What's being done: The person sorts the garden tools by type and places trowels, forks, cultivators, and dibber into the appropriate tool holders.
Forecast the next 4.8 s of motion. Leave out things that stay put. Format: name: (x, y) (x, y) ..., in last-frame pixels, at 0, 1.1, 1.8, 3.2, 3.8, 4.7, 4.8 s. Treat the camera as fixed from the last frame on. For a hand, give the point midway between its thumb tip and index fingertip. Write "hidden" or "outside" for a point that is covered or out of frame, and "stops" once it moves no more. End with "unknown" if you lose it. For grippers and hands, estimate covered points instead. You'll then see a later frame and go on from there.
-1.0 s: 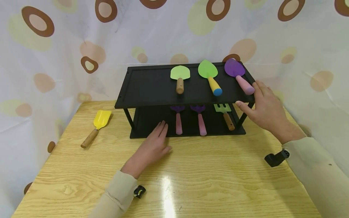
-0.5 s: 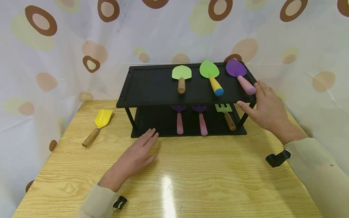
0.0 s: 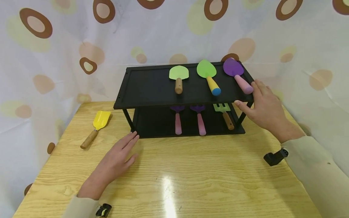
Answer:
yellow shovel with wooden handle: (97, 129) (97, 129) (98, 129) (103, 130) (101, 128) (101, 108) (101, 105)
left hand: (144, 144) (107, 137) (103, 135) (106, 136) (107, 134) (105, 116) (105, 114)

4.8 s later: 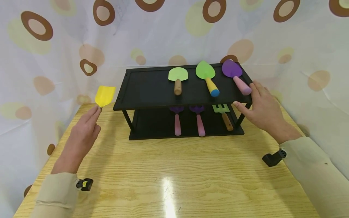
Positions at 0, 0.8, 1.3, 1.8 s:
yellow shovel with wooden handle: (101, 107) (117, 89) (132, 85) (138, 84)
left hand: (105, 116) (119, 99) (135, 94) (144, 93)

